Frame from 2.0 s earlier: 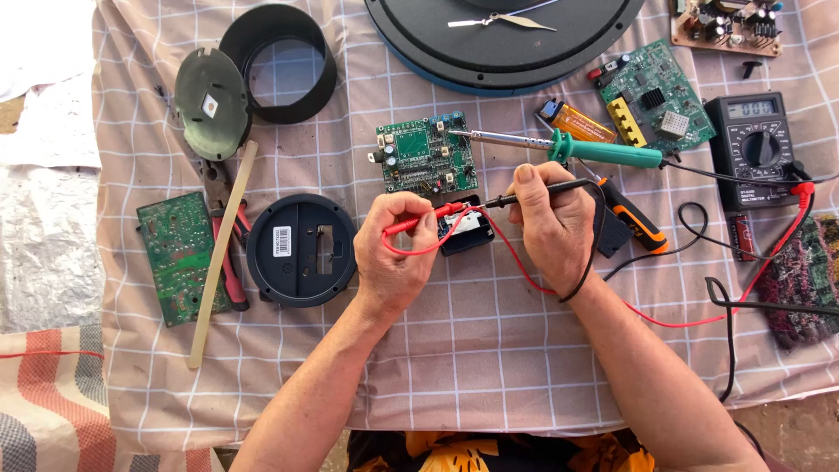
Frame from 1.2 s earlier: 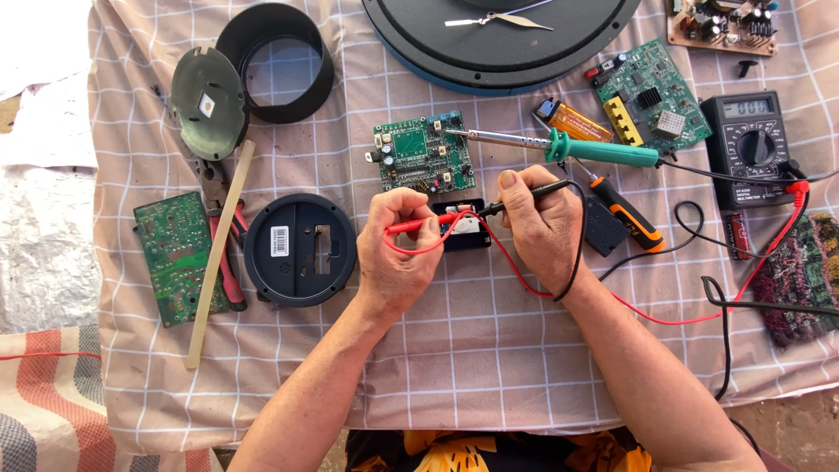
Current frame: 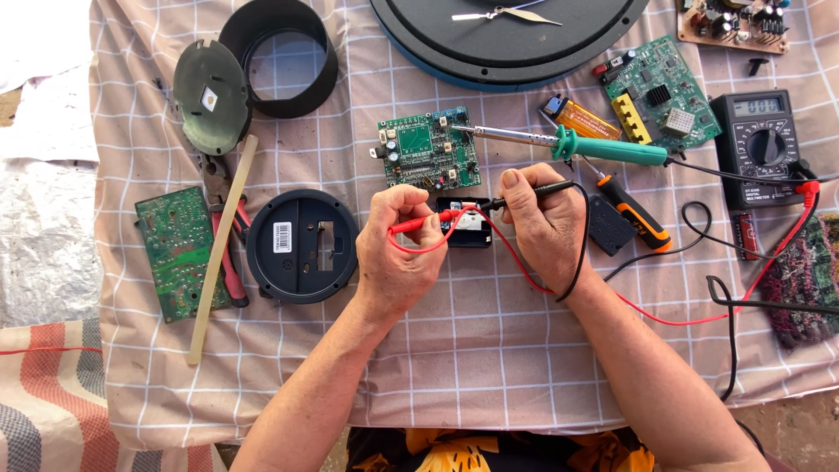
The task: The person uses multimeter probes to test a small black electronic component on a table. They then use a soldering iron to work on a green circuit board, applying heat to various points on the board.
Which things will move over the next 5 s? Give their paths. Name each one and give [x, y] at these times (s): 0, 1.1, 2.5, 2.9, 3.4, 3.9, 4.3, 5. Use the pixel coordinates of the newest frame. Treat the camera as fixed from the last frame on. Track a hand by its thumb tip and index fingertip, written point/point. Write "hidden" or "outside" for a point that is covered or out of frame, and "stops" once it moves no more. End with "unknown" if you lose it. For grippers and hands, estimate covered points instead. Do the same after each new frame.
black multimeter probe: [526, 195] [532, 193] [547, 187] [539, 190] [541, 188] [538, 190] [542, 187] [536, 192]
right hand: [508, 169]/[502, 193] [509, 171]/[505, 188] [533, 156]/[526, 189] [521, 161]/[518, 193] [525, 161]/[520, 193] [520, 163]/[517, 195] [526, 158]/[522, 188] [519, 165]/[518, 196]

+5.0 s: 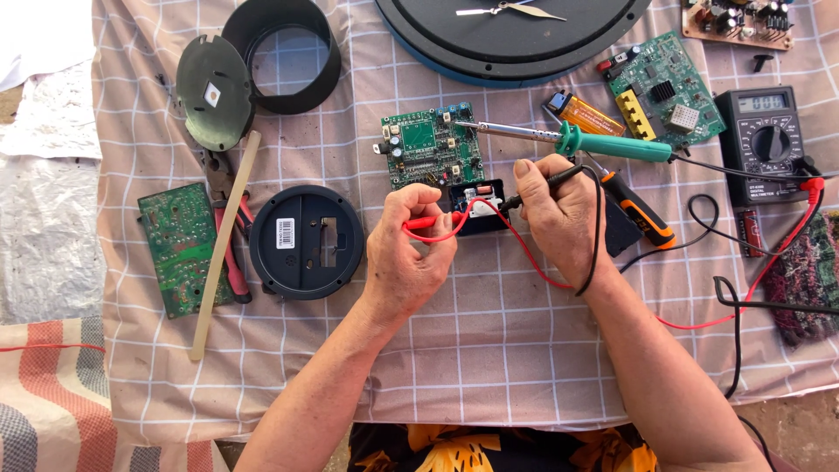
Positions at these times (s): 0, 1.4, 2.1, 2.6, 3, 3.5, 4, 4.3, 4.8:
black multimeter probe: [540, 189] [537, 193] [528, 205] [556, 188] [541, 194] [538, 195] [553, 187] stops
small black clock movement: [478, 207] [477, 208] [475, 206] [479, 205] [479, 205] [479, 205] [489, 202] stops
right hand: [523, 161]/[522, 193] [514, 169]/[513, 198] [500, 183]/[501, 204] [539, 162]/[532, 190] [520, 173]/[519, 192] [517, 176]/[518, 198] [535, 164]/[533, 186] stops

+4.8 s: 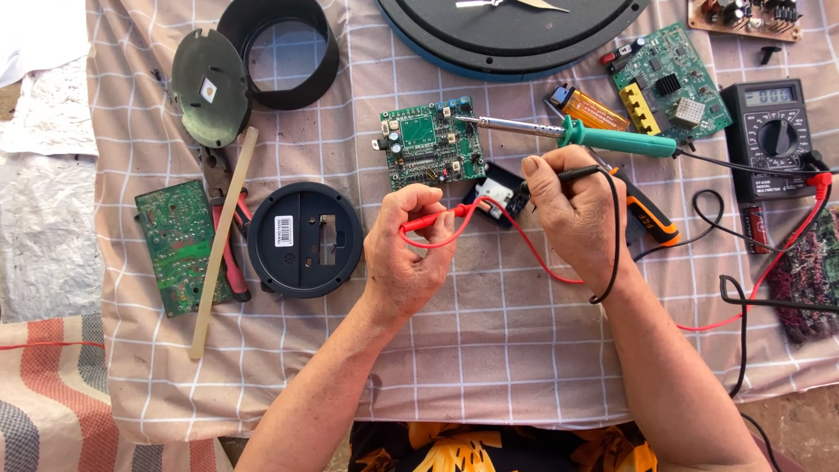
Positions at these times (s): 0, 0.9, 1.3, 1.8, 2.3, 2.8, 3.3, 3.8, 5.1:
red multimeter probe: [437, 218] [446, 222] [447, 222] [446, 219] [449, 219] [450, 220] [454, 219] [461, 237] [457, 231]
left hand: [445, 214]/[436, 195] [458, 220]/[450, 198] [461, 222]/[453, 200] [456, 220]/[448, 198] [460, 220]/[453, 196] [461, 220]/[452, 197] [466, 222]/[454, 198] [483, 236]/[478, 211] [477, 228]/[473, 218]
right hand: [535, 156]/[536, 177] [533, 158]/[530, 182] [530, 157]/[528, 181] [526, 161]/[526, 183] [524, 160]/[524, 180] [524, 159]/[523, 179] [524, 160]/[523, 180] [517, 163]/[518, 182] [516, 162]/[517, 181]

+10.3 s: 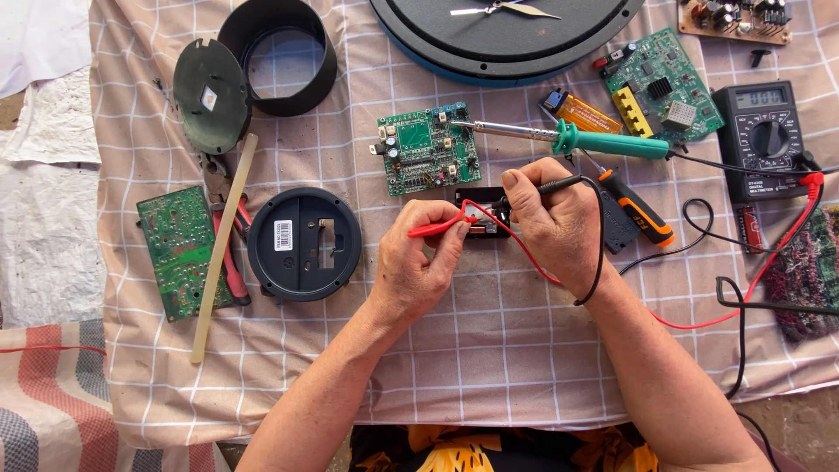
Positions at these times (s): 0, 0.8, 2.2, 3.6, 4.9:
red multimeter probe: [440, 227] [448, 231] [442, 228] [460, 243] [465, 248]
black multimeter probe: [541, 190] [541, 189] [535, 195] [520, 204] [515, 201]
left hand: [464, 221]/[462, 222] [467, 226]/[466, 216] [462, 225]/[452, 188] [481, 236]/[485, 213] [490, 245]/[493, 219]
right hand: [510, 169]/[510, 190] [509, 172]/[509, 191] [495, 178]/[498, 179] [484, 191]/[487, 191] [479, 190]/[485, 187]

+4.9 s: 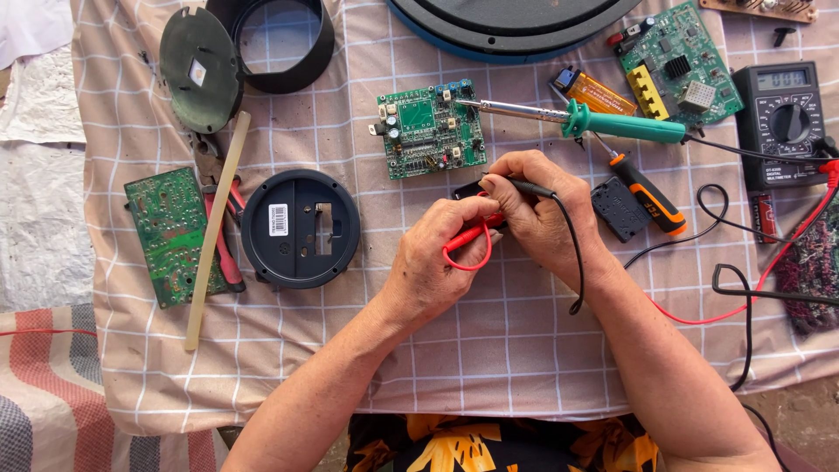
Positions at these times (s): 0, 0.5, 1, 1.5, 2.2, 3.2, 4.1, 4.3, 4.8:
red multimeter probe: [469, 235] [475, 240] [474, 247] [473, 245] [475, 244] [470, 248] [458, 229] stops
black multimeter probe: [522, 186] [524, 187] [526, 187] [525, 187] [525, 189] [523, 188] [557, 173] stops
small black clock movement: [477, 202] [480, 202] [480, 202] [480, 202] [482, 201] [485, 204] [495, 208] stops
left hand: [496, 232]/[499, 204] [499, 238]/[503, 211] [505, 243]/[503, 209] [503, 241]/[502, 209] [502, 245]/[501, 209] [503, 242]/[501, 216] [485, 225]/[475, 200] [481, 222]/[468, 204] [481, 221]/[469, 204]
right hand: [485, 174]/[491, 171] [487, 176]/[491, 174] [485, 176]/[489, 174] [486, 175]/[490, 173] [490, 177]/[491, 176] [491, 176]/[493, 175] [519, 152]/[521, 184] stops

